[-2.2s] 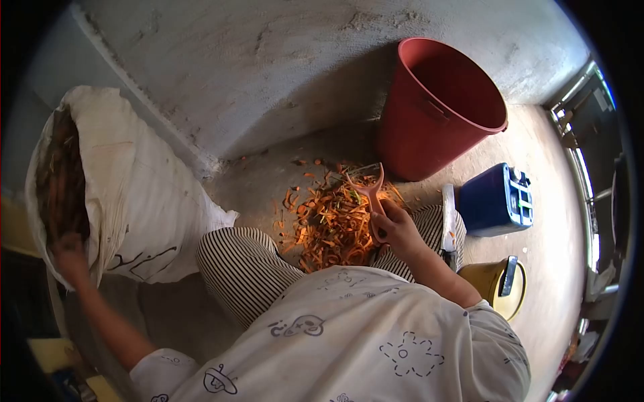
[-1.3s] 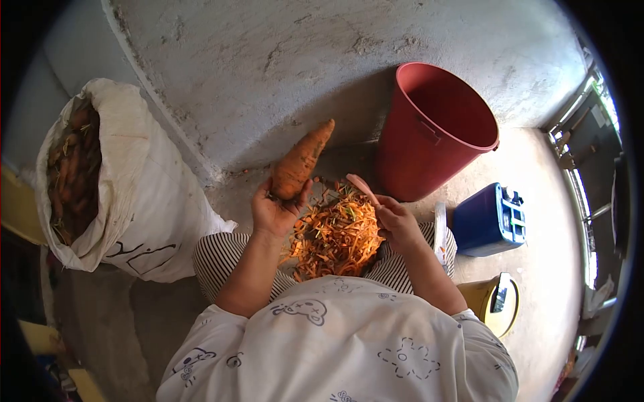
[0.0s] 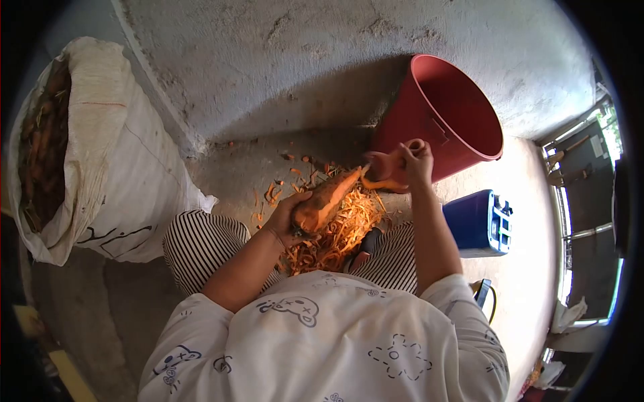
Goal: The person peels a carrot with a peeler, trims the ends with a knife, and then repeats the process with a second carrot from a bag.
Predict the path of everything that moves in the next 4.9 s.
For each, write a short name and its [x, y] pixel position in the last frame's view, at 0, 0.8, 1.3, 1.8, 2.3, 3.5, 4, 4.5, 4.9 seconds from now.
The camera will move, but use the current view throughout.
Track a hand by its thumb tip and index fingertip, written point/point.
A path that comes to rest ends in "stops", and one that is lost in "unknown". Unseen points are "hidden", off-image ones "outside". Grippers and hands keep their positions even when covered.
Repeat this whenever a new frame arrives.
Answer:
large carrot: [325, 200] [323, 204] [321, 207] [313, 213] [317, 206] [316, 208] [316, 216] [306, 222] [313, 213]
pink Y-shaped peeler: [390, 162] [407, 158] [398, 159] [326, 199] [359, 169] [386, 158] [376, 164] [318, 213] [408, 161]
right hand: [402, 145]/[409, 144] [420, 148]/[424, 148] [407, 143]/[412, 142] [338, 178]/[339, 174] [376, 154]/[377, 151] [404, 144]/[408, 145] [387, 149]/[390, 147] [324, 201]/[324, 194] [414, 148]/[420, 149]

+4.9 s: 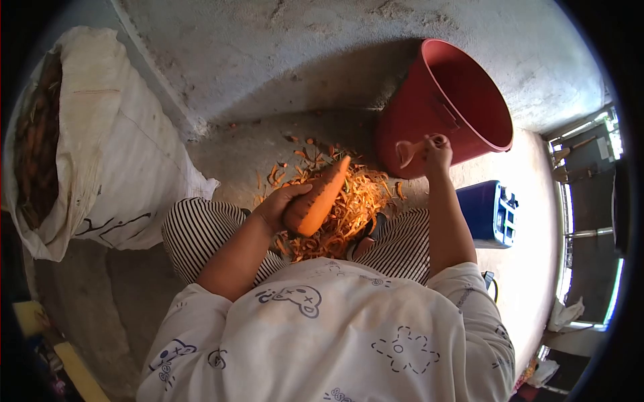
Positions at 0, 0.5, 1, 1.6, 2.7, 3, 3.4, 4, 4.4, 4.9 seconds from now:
pink Y-shaped peeler: [418, 148] [327, 193] [377, 152] [408, 153] [378, 151] [351, 168] [361, 167] [409, 155] [340, 192] [394, 157]
right hand: [424, 134]/[430, 135] [336, 173]/[339, 166] [392, 139]/[393, 136] [416, 136]/[419, 138] [393, 138]/[397, 139] [365, 151]/[370, 148] [372, 151]/[374, 149] [414, 139]/[417, 142] [349, 174]/[351, 170] [403, 140]/[407, 141]

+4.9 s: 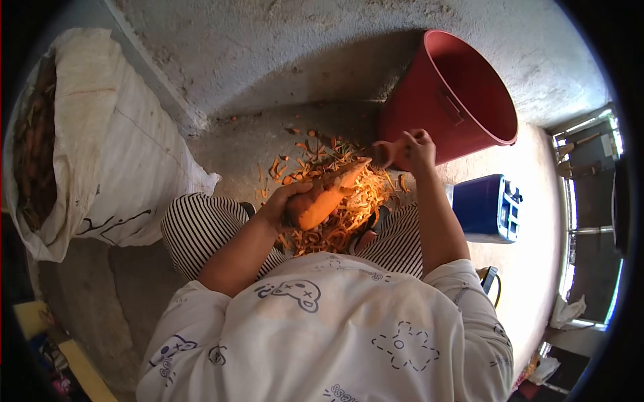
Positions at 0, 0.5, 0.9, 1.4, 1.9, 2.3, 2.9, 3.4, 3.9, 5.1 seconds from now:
pink Y-shaped peeler: [396, 150] [330, 197] [338, 174] [388, 143] [333, 184] [404, 133] [397, 141] [327, 198] [376, 156] [324, 201]
left hand: [308, 180]/[331, 187] [310, 176]/[331, 183] [312, 179]/[330, 186] [309, 172]/[331, 178] [306, 174]/[326, 184] [301, 173]/[325, 182] [312, 189]/[333, 200] [313, 179]/[329, 188] stops
right hand: [405, 132]/[410, 134] [334, 183]/[334, 174] [346, 150]/[348, 145] [406, 132]/[409, 133] [346, 161]/[349, 159] [421, 121]/[423, 123] [403, 125]/[408, 125] [334, 180]/[336, 174] [390, 142]/[393, 142] [335, 180]/[339, 178]

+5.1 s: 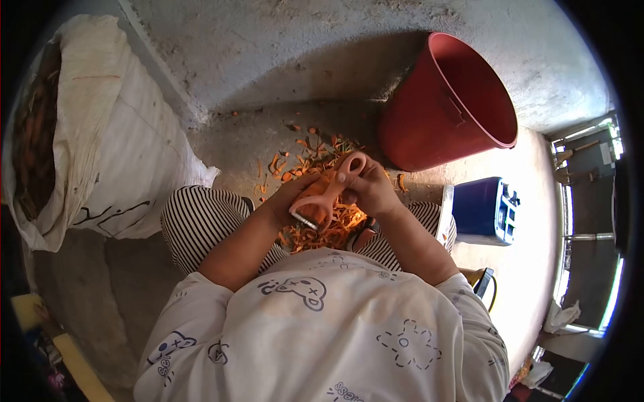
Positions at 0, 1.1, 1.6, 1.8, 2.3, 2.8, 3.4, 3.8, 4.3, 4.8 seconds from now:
pink Y-shaped peeler: [328, 195] [405, 145] [359, 158] [406, 149] [338, 185] [385, 144] [384, 148] [397, 146] [355, 163] [337, 180]
right hand: [340, 175]/[344, 172] [409, 129]/[412, 130] [376, 143]/[378, 141] [419, 136]/[421, 138] [355, 161]/[356, 157] [405, 129]/[406, 125] [400, 133]/[403, 134] [410, 129]/[413, 132] [371, 141]/[372, 142] [353, 154]/[353, 153]

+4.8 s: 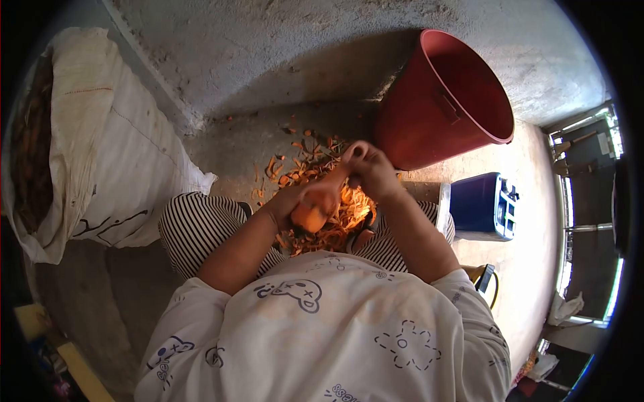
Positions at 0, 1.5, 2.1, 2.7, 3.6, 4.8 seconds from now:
large carrot: [314, 208] [316, 196] [337, 212] [335, 219] [320, 189] [317, 190]
pink Y-shaped peeler: [331, 184] [370, 161] [329, 179] [333, 183] hidden hidden
black-handled knife: [444, 211] [444, 211] [444, 224] [387, 183] [346, 180] [334, 190]
left hand: [313, 182]/[327, 191] [309, 179]/[331, 187] [336, 216]/[348, 207] [330, 233]/[346, 203] [317, 157]/[335, 164] [314, 157]/[333, 167]
right hand: [346, 158]/[346, 156] [377, 163]/[379, 162] [428, 245]/[447, 234] [383, 195]/[375, 190] [343, 197]/[357, 184] [328, 212]/[350, 191]

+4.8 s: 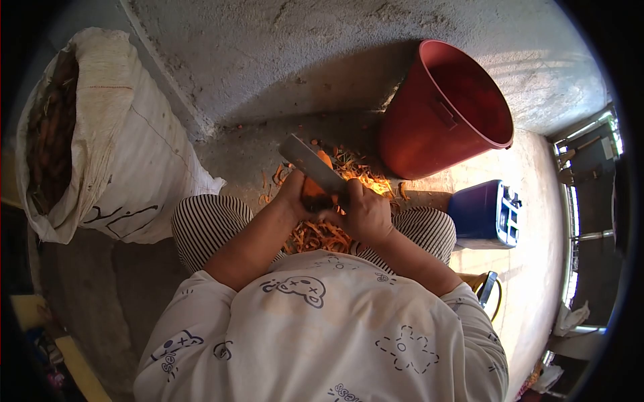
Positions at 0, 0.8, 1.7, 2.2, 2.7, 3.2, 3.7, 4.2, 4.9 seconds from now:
large carrot: [317, 188] [331, 189] [330, 197] [329, 180] [331, 178] [322, 173] [318, 187] [318, 192] [319, 193]
pink Y-shaped peeler: hidden [303, 163] [317, 174] [297, 162] [298, 160] [291, 162] [311, 183] [335, 208] [335, 209]
black-handled knife: [327, 178] [351, 166] [334, 168] [343, 155] [346, 156] [340, 158] [356, 162] [339, 160] [352, 152]
left hand: [315, 157]/[332, 167] [337, 212]/[331, 171] [326, 224]/[340, 201] [336, 201]/[324, 167] [333, 201]/[327, 170] [326, 186]/[309, 165] [311, 181]/[334, 182] [311, 179]/[336, 191] [310, 163]/[342, 181]
right hand: [326, 208]/[347, 188] [351, 181]/[351, 183] [337, 200]/[350, 182] [339, 179]/[346, 171] [337, 179]/[354, 173] [336, 163]/[341, 181] [338, 178]/[358, 177] [327, 173]/[343, 173] [333, 190]/[363, 160]

